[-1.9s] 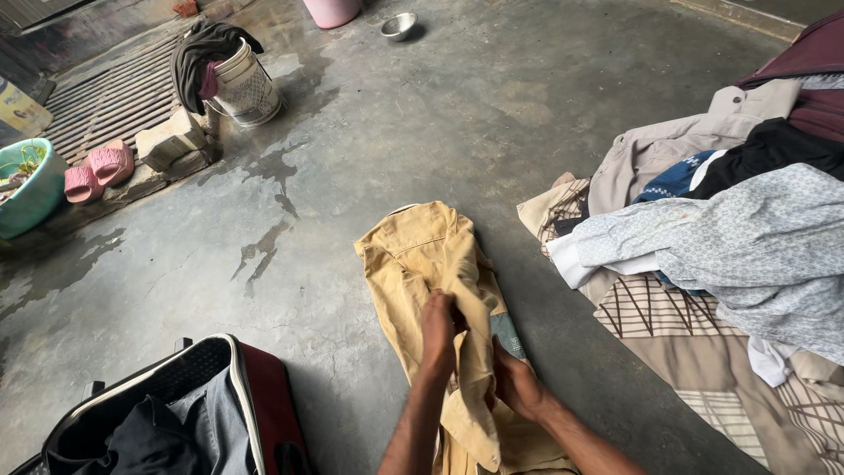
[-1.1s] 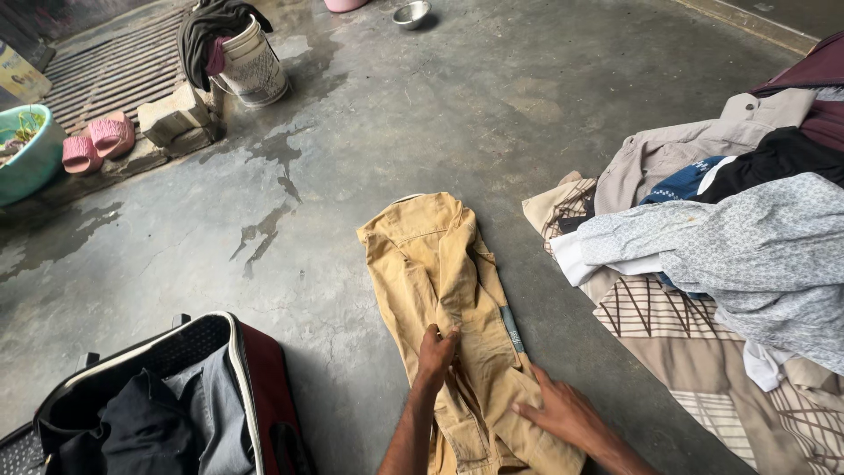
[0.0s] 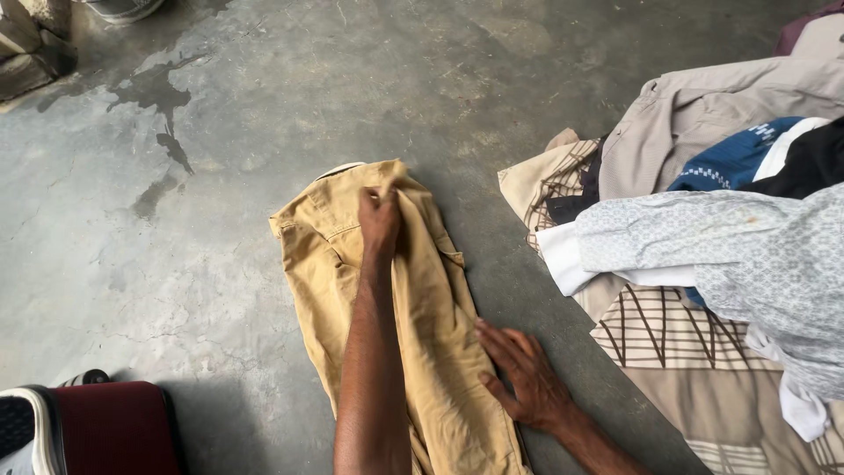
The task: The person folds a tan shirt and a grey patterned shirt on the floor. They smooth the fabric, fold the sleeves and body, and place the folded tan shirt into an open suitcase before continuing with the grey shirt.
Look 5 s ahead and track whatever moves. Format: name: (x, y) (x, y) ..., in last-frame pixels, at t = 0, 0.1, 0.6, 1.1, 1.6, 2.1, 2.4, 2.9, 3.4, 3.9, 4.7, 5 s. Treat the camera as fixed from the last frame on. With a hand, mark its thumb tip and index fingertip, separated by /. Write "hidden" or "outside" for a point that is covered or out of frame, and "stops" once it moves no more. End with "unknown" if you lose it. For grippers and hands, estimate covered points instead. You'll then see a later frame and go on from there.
tan shirt with blue patches: (402, 330) (405, 333) (402, 340) (412, 336) (414, 360) (424, 405) (423, 406) (474, 396) (481, 414) (473, 405) (469, 398) (471, 396)
left hand: (395, 192)/(384, 195) (383, 195)/(373, 194) (387, 234)/(382, 239) (386, 233)/(386, 242) (397, 253)/(376, 255) (441, 452)/(439, 446) outside outside outside/(459, 433) (448, 453)/(401, 433) (441, 449)/(440, 428) outside
right hand: (482, 377)/(480, 329) (480, 380)/(479, 335) (448, 308)/(451, 314) (470, 319)/(474, 293) (506, 473)/(498, 428) outside outside outside (570, 446)/(553, 420) (555, 422)/(565, 373) (534, 441)/(520, 393) outside/(537, 449)

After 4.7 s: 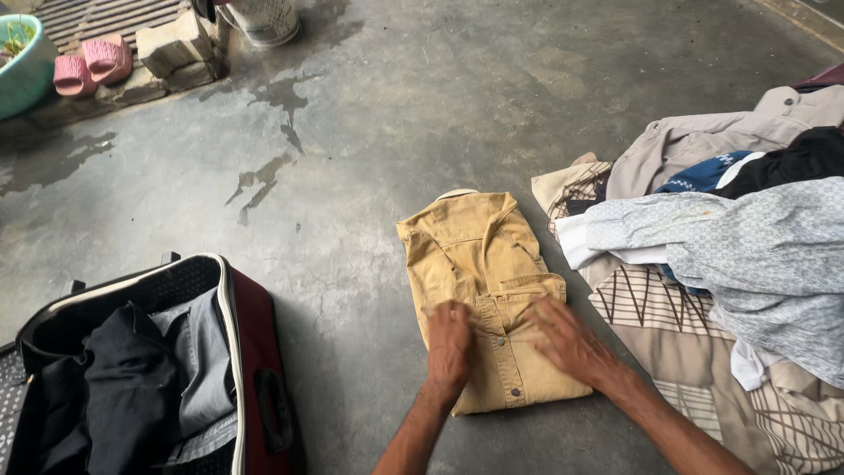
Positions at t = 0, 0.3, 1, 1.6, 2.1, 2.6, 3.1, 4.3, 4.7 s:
tan shirt with blue patches: (491, 306) (492, 311) (493, 315) (485, 321) (296, 363) outside outside hidden hidden
left hand: (468, 331)/(469, 318) (473, 425)/(499, 363) (427, 288)/(422, 279) (441, 311)/(423, 314) (208, 434)/(209, 398) outside outside (642, 372)/(634, 352) (653, 370)/(647, 348)
right hand: (534, 349)/(528, 310) (569, 400)/(536, 360) (527, 255)/(532, 237) (520, 315)/(538, 298) (359, 331)/(368, 278) outside outside (696, 336)/(705, 314) (798, 309)/(799, 293)

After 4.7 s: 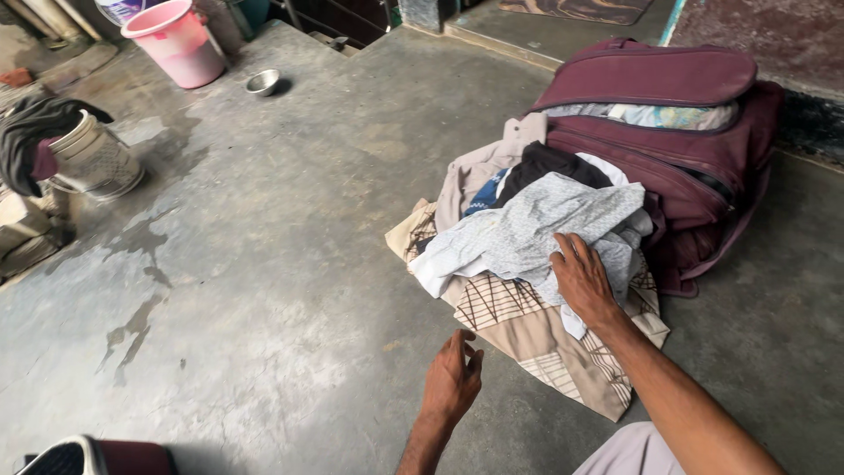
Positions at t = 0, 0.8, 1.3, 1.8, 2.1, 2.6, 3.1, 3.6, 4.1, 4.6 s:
grey patterned shirt: (547, 235) (475, 335) (423, 342) (413, 393) (408, 366) (385, 353) (379, 308) (394, 303) (403, 305) (396, 309)
left hand: (479, 354)/(470, 339) (432, 338)/(385, 293) (313, 342)/(315, 348) (378, 375)/(354, 334) (352, 396)/(335, 392) (287, 357)/(273, 341) (281, 240)/(267, 232) (311, 237)/(296, 237) (355, 215)/(345, 218) (281, 235)/(282, 226)
right hand: (563, 266)/(558, 256) (451, 223)/(441, 215) (424, 268)/(420, 230) (381, 338)/(372, 308) (384, 276)/(373, 255) (359, 235)/(356, 216) (340, 204)/(346, 190) (357, 200)/(363, 191) (344, 201)/(338, 191) (427, 341)/(412, 332)

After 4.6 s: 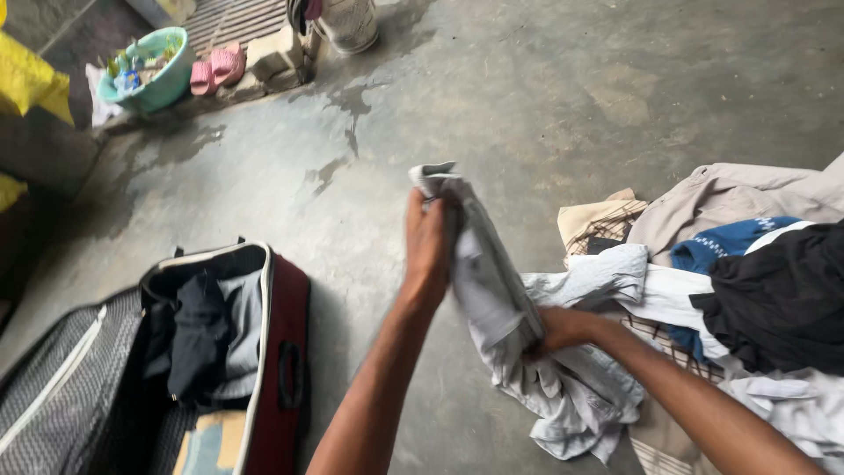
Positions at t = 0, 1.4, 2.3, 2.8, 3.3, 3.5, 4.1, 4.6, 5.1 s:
grey patterned shirt: (521, 323) (484, 362) (451, 378) (455, 360) (443, 373) (445, 377) (431, 383) stops
left hand: (442, 203)/(447, 191) (388, 422)/(410, 395) (355, 384)/(344, 364) (476, 354)/(473, 341) (523, 320)/(520, 319) (515, 330)/(513, 331) (499, 362)/(495, 354) (501, 361)/(501, 358) (500, 361)/(502, 360)
right hand: (535, 362)/(524, 339) (514, 407)/(522, 396) (550, 331)/(546, 323) (532, 299)/(534, 293) (521, 312)/(520, 298) (519, 318)/(518, 309) (504, 350)/(501, 339) (514, 351)/(509, 337) (512, 355)/(507, 339)

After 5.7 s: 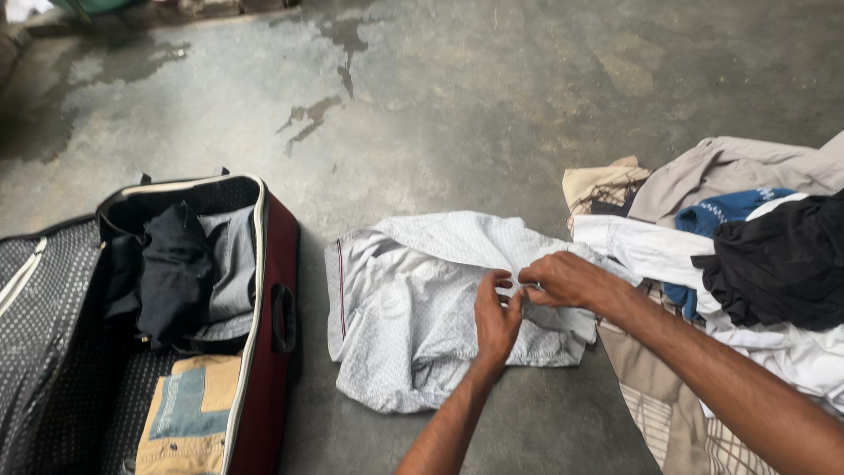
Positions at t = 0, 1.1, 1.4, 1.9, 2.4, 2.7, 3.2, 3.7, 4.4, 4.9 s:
left hand: (521, 291)/(508, 276) (517, 286)/(515, 284) (522, 285)/(519, 282) (523, 283)/(520, 283) (516, 284)/(520, 277) (466, 278)/(473, 282) (529, 304)/(529, 304) (519, 295)/(514, 292) stops
right hand: (531, 292)/(526, 286) (528, 287)/(523, 275) (535, 283)/(529, 271) (545, 274)/(531, 262) (545, 284)/(529, 274) (548, 281)/(549, 270) (561, 288)/(539, 280) (541, 288)/(540, 279) (534, 285)/(535, 284) (536, 296)/(534, 286)

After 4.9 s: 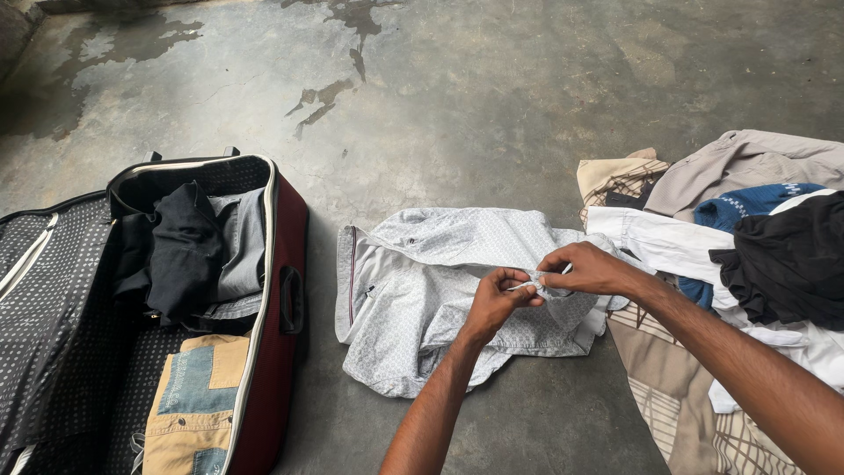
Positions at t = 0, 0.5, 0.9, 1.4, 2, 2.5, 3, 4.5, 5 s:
left hand: (528, 285)/(526, 278) (525, 284)/(517, 275) (528, 283)/(510, 283) (531, 282)/(531, 278) (528, 279)/(531, 270) (517, 310)/(502, 313) (518, 292)/(515, 293) (521, 293)/(516, 286) (516, 288)/(507, 281)
right hand: (546, 285)/(544, 275) (544, 294)/(541, 276) (545, 286)/(541, 275) (549, 274)/(543, 267) (548, 278)/(545, 269) (571, 302)/(551, 287) (549, 304)/(558, 304) (534, 283)/(535, 280) (532, 297)/(527, 284)

